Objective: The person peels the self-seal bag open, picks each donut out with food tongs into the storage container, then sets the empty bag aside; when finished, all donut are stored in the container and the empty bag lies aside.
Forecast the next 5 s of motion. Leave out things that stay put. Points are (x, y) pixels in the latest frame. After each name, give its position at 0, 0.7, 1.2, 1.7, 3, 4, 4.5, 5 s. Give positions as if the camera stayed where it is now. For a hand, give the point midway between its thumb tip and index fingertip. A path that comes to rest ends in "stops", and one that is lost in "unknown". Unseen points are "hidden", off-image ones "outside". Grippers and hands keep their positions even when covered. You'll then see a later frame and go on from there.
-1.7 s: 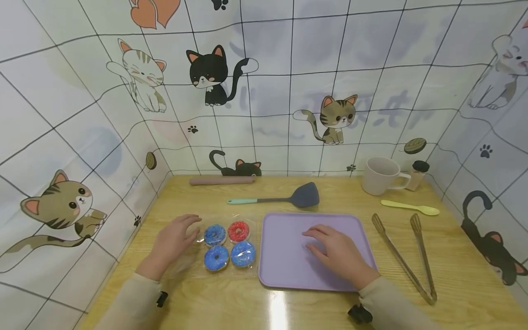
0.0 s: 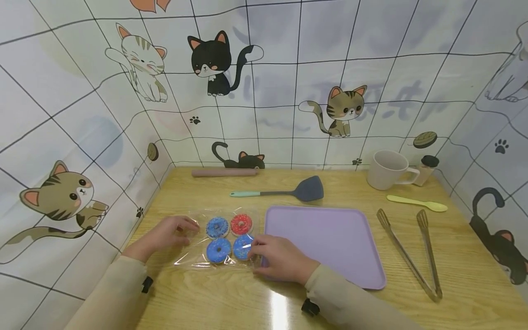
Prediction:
right hand: (254, 267) (257, 265) (259, 264) (262, 264) (257, 241) (253, 242) stops

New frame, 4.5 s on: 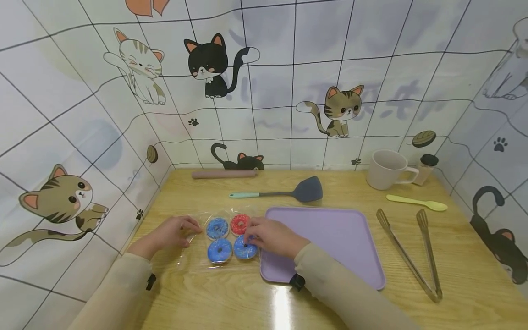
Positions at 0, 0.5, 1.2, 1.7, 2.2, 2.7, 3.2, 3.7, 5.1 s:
right hand: (250, 245) (253, 245) (263, 240) (270, 241) (266, 238) (258, 231) (254, 229) (258, 226) (277, 228)

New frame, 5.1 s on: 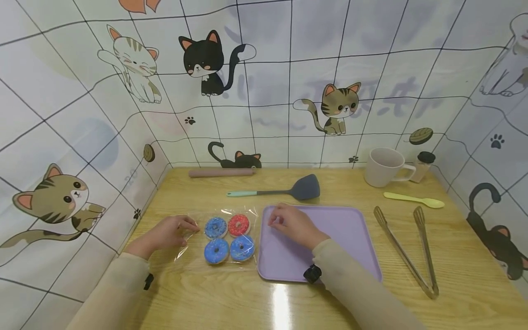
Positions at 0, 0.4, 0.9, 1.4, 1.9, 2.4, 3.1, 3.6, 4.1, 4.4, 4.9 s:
left hand: (197, 237) (196, 237) (196, 238) (203, 226) (214, 228) (214, 230) (212, 228) stops
right hand: (274, 226) (276, 228) (263, 232) (265, 243) (264, 246) (264, 247) (264, 246) (263, 246) (259, 243) (265, 246) (311, 242)

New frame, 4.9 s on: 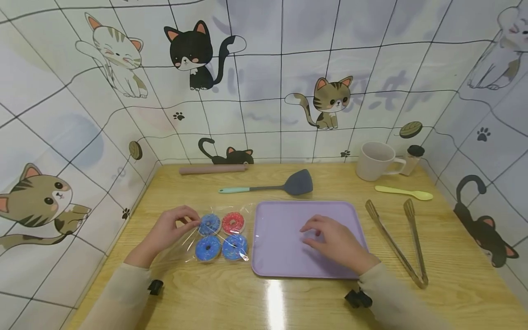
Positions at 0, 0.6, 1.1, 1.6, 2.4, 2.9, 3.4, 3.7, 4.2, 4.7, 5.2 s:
metal food tongs: (403, 242) (403, 242) (403, 242) (403, 242) (403, 243) (404, 236) (370, 231) (344, 230) (311, 228) (290, 229) (286, 231)
right hand: (305, 238) (367, 239) (399, 232) (405, 234) (411, 238) (410, 236) (377, 232) (352, 233) (318, 231) (294, 231) (290, 231)

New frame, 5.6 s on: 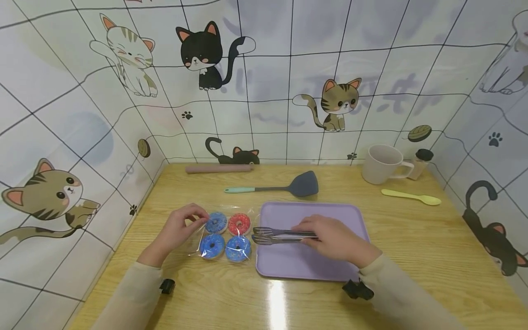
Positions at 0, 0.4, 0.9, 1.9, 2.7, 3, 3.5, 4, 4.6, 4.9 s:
metal food tongs: (295, 237) (289, 233) (289, 229) (286, 228) (278, 228) (283, 230) (289, 235) (294, 237) (298, 240) (299, 241)
red frosted donut: (238, 224) (238, 224) (238, 224) (238, 224) (238, 224) (240, 223) (246, 226) (248, 229) (251, 231) (252, 234)
right hand: (301, 236) (296, 235) (297, 232) (290, 228) (281, 229) (286, 231) (295, 236) (300, 239) (304, 242) (307, 243)

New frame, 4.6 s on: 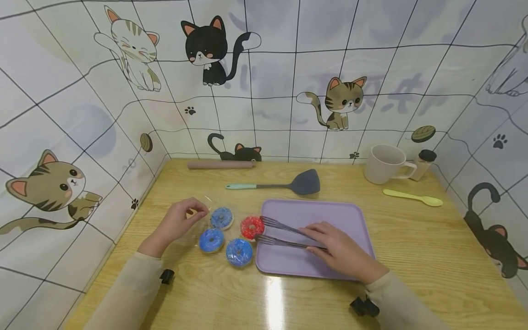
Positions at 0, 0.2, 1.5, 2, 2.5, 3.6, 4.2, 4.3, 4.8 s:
metal food tongs: (299, 238) (300, 239) (293, 236) (301, 236) (314, 239) (377, 235) (384, 235) (384, 235) (371, 235)
red frosted donut: (252, 228) (254, 231) (250, 220) (256, 222) (267, 226) (330, 213) (337, 214) stops
right hand: (305, 240) (308, 241) (300, 238) (309, 239) (324, 243) (385, 239) (392, 238) (392, 239) (376, 238)

